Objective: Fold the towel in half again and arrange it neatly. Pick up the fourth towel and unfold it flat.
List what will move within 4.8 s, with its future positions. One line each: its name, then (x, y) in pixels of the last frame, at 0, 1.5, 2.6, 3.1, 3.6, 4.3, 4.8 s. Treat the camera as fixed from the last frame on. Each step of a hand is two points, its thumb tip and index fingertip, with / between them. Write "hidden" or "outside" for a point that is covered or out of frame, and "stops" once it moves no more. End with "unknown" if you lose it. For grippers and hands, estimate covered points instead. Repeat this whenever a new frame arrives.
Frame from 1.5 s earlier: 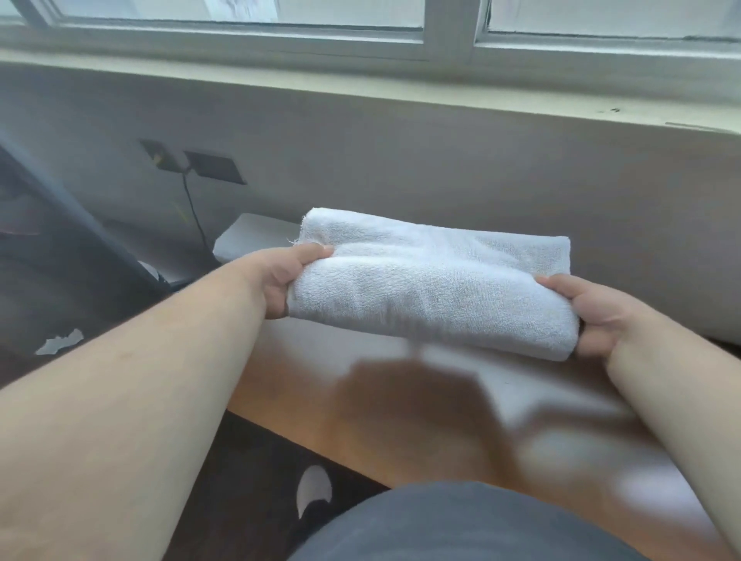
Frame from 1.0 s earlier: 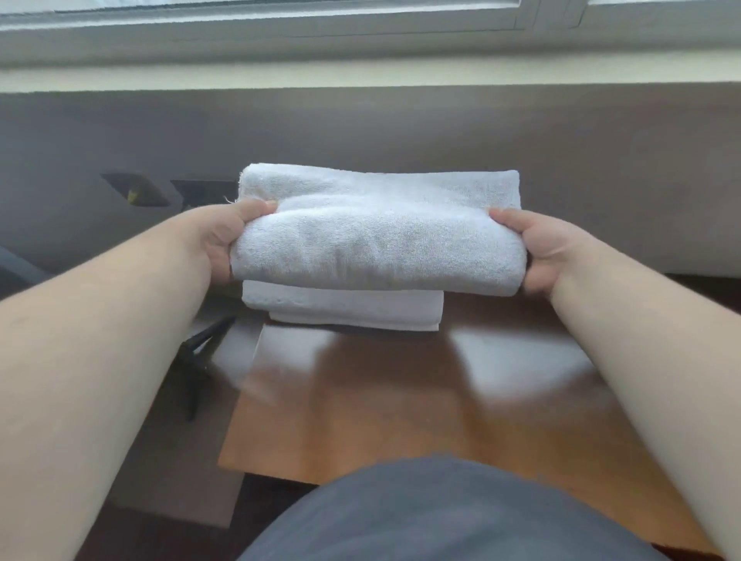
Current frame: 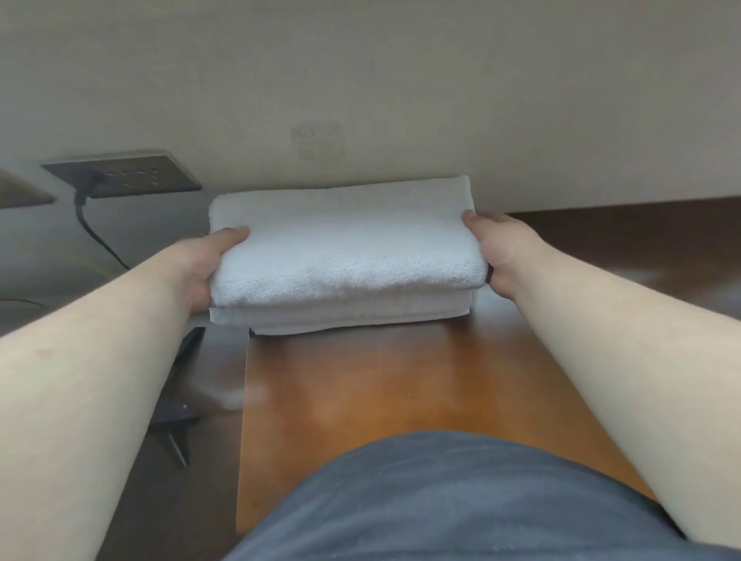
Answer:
thick folded white towel: (345, 241) (333, 231) stops
left hand: (254, 232)/(255, 243) (491, 250)/(468, 184) unknown
right hand: (461, 211)/(458, 212) outside unknown

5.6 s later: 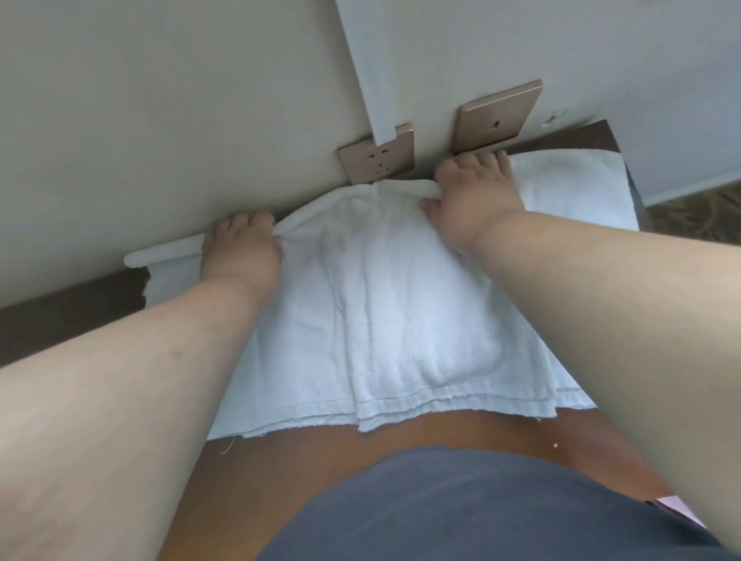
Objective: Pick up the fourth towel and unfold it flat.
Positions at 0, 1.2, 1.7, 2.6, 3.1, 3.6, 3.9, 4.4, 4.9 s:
white towel with frayed edges: (382, 303) outside outside outside outside outside outside outside outside
left hand: (271, 235)/(263, 229) outside outside outside outside outside outside outside/(11, 371) outside/(2, 360)
right hand: (426, 197)/(445, 183) outside outside outside outside outside outside outside outside/(61, 496)

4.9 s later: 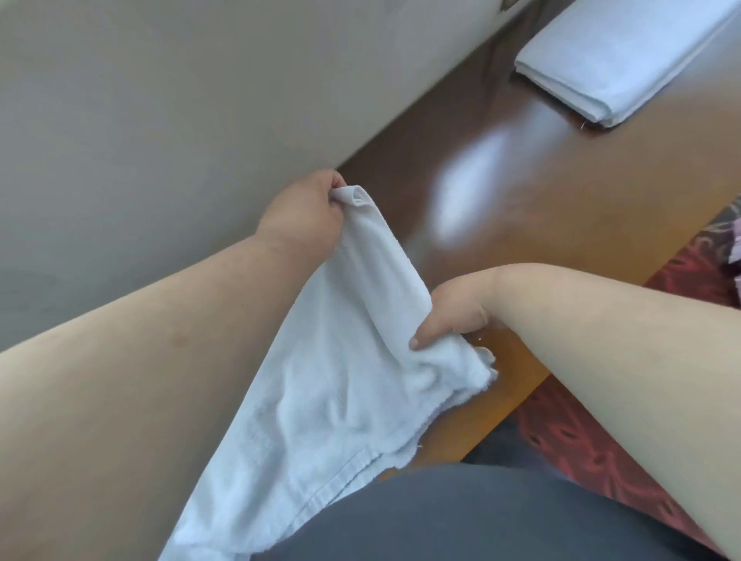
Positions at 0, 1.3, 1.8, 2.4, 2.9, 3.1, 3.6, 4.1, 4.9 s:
white towel with frayed edges: (330, 399) (300, 413) (291, 393) (267, 461) (256, 458) (260, 448) (286, 382) stops
left hand: (328, 199)/(342, 201) (225, 500)/(197, 467) outside outside outside outside outside/(128, 535) (138, 496)/(126, 467) (153, 440)/(121, 413)
right hand: (408, 350)/(416, 340) (333, 388)/(300, 363) (365, 377)/(323, 360) (95, 471)/(77, 452) (56, 468)/(49, 435) (95, 474)/(66, 457) (189, 521)/(165, 465) (189, 528)/(161, 469) outside/(167, 520)

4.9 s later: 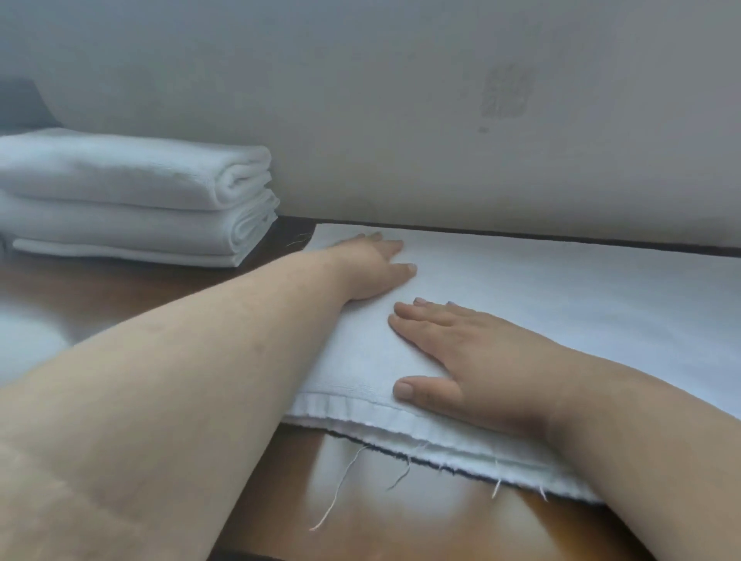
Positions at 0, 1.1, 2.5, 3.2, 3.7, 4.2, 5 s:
white towel with frayed edges: (579, 324) (544, 344) (534, 341) (539, 345) (517, 317) (479, 331) (476, 333)
left hand: (410, 266)/(399, 240) (336, 417)/(346, 386) (325, 343)/(317, 335) (233, 369)/(268, 347) (257, 403)/(249, 400) (194, 363)/(212, 374) (260, 307)/(271, 297)
right hand: (398, 384)/(385, 306) (352, 402)/(351, 367) (362, 366)/(358, 358) (386, 346)/(356, 353) (294, 320)/(295, 236) (254, 360)/(255, 343) (227, 388)/(211, 367)

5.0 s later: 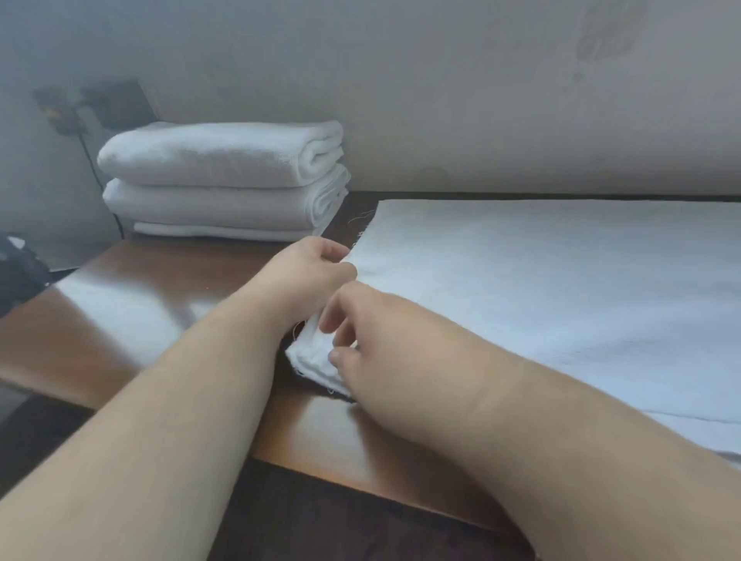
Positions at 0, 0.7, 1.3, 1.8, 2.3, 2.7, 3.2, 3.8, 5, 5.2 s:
white towel with frayed edges: (573, 301) (714, 326) (695, 351) (698, 347) (682, 326) (662, 311) stops
left hand: (349, 276)/(355, 267) (349, 290)/(319, 268) (402, 197)/(389, 195) (419, 185)/(401, 171) (375, 280)/(347, 289) (407, 290)/(413, 243) (405, 289)/(414, 295) (406, 293)/(415, 292) outside outside/(740, 262)
right hand: (335, 344)/(321, 326) (421, 481)/(405, 365) (392, 269)/(397, 267) (403, 269)/(421, 277) (426, 278)/(428, 275) (444, 293)/(433, 259) (421, 252)/(415, 233) (593, 273)/(595, 242) outside outside

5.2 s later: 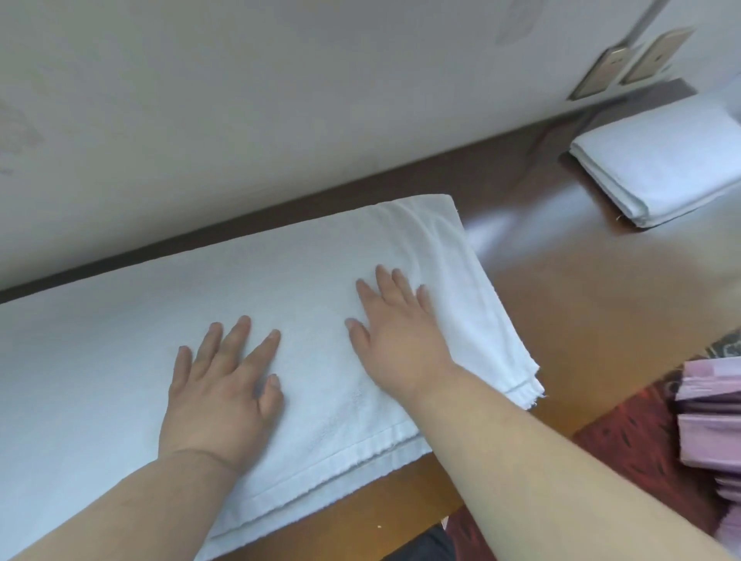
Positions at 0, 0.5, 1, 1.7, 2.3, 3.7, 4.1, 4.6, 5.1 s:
white towel with frayed edges: (243, 370) (243, 370) (243, 370) (243, 370) (294, 344) (267, 367) stops
left hand: (265, 373)/(270, 326) (309, 367)/(320, 316) (447, 348)/(433, 297) (456, 385)/(450, 328) (417, 409)/(414, 418) (328, 465)/(374, 418) (326, 369)/(312, 323) (84, 393)/(29, 365) (15, 354)/outside
right hand: (354, 316)/(364, 275) (411, 281)/(429, 239) (399, 226)/(395, 197) (516, 360)/(531, 321) (559, 357)/(557, 363) (401, 242)/(412, 208) (320, 315)/(300, 291) (296, 345)/(311, 298) (130, 462)/(127, 399)

